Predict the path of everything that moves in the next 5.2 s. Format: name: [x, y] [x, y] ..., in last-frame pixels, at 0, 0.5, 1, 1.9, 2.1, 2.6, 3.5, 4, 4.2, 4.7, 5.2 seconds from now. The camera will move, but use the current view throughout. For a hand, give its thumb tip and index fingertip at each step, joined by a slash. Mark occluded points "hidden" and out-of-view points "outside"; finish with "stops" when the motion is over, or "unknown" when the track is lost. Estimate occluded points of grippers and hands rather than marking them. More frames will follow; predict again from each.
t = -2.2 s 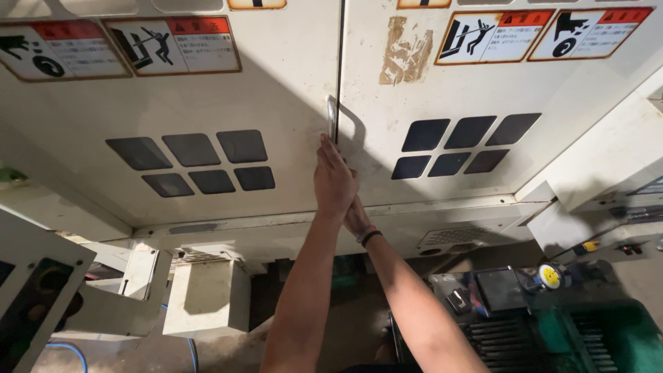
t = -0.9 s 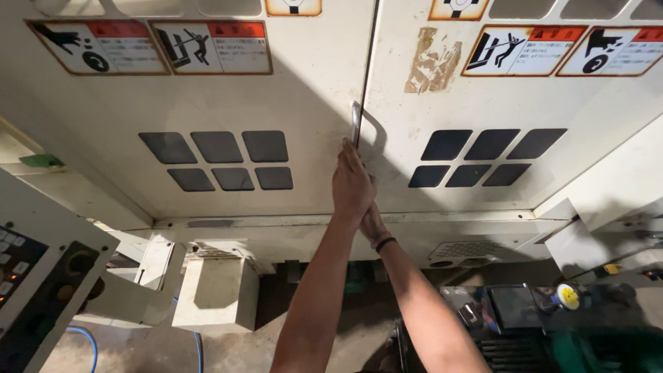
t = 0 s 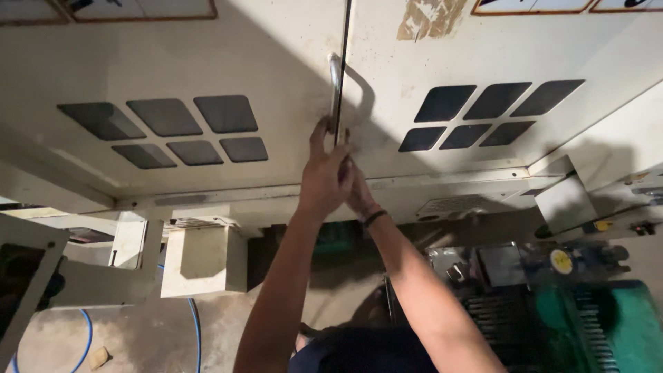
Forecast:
left hand: [345, 161]/[347, 140] [339, 176]/[336, 167] [339, 175]/[334, 164] [330, 171]/[326, 166] [327, 171]/[324, 167] [322, 173]/[323, 167] [329, 175]/[323, 171] [321, 171]/[326, 164] [324, 169]/[327, 165] [325, 174]/[334, 161] [332, 174]/[329, 165]
right hand: [340, 161]/[334, 154] [337, 161]/[338, 162] [335, 160]/[337, 161] [334, 172]/[323, 166] [332, 170]/[324, 165] [329, 163]/[335, 161] [326, 171]/[322, 167] [328, 171]/[323, 165] [328, 172]/[325, 164] [333, 167]/[327, 164] [334, 170]/[327, 164]

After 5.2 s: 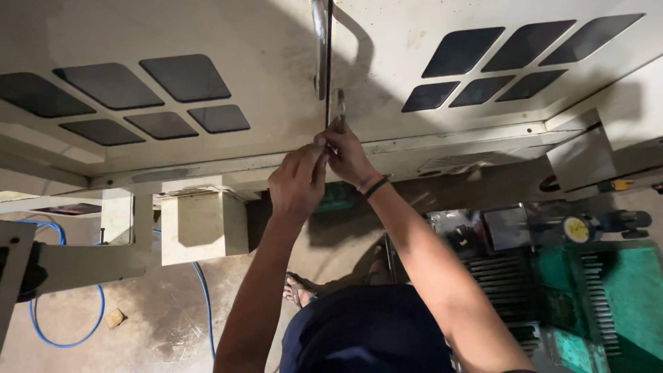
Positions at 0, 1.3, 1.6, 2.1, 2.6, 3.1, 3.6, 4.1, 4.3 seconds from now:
cream machine door with windows and torn sticker residue: [523, 10] [518, 16] [525, 10] outside outside [529, 6] [548, 7] [562, 6] [563, 14]
left hand: [324, 157]/[320, 147] [313, 160]/[301, 164] [296, 150]/[294, 144] [341, 70]/[324, 52] [354, 85]/[331, 74] [351, 85]/[329, 78] [364, 106]/[344, 85] [361, 110]/[342, 81] [358, 108]/[340, 77]
right hand: [328, 146]/[319, 141] [317, 147]/[317, 143] [317, 148]/[318, 144] [320, 153]/[318, 143] [320, 161]/[317, 133] [320, 164]/[314, 146] [326, 160]/[322, 143] stops

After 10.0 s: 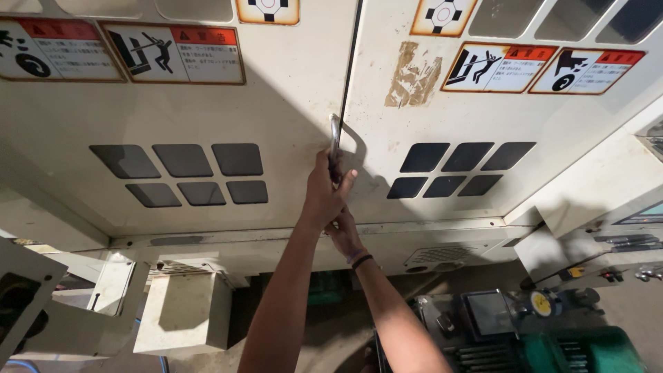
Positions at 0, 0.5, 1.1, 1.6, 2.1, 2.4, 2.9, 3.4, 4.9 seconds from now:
right hand: [323, 221]/[321, 216] [324, 222]/[321, 215] [324, 220]/[323, 219] [324, 221]/[322, 215] [324, 220]/[321, 214] [324, 220]/[321, 211] [325, 219]/[323, 218] [326, 223]/[322, 213] [337, 220]/[336, 202]

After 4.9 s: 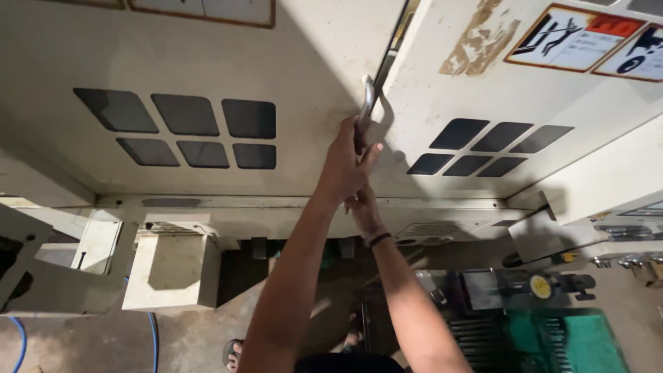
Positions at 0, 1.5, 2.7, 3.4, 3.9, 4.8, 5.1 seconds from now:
right hand: [346, 196]/[346, 176] [335, 193]/[342, 162] [335, 197]/[333, 181] [337, 196]/[333, 186] [335, 195]/[332, 183] [335, 197]/[336, 175] [334, 194]/[333, 180]

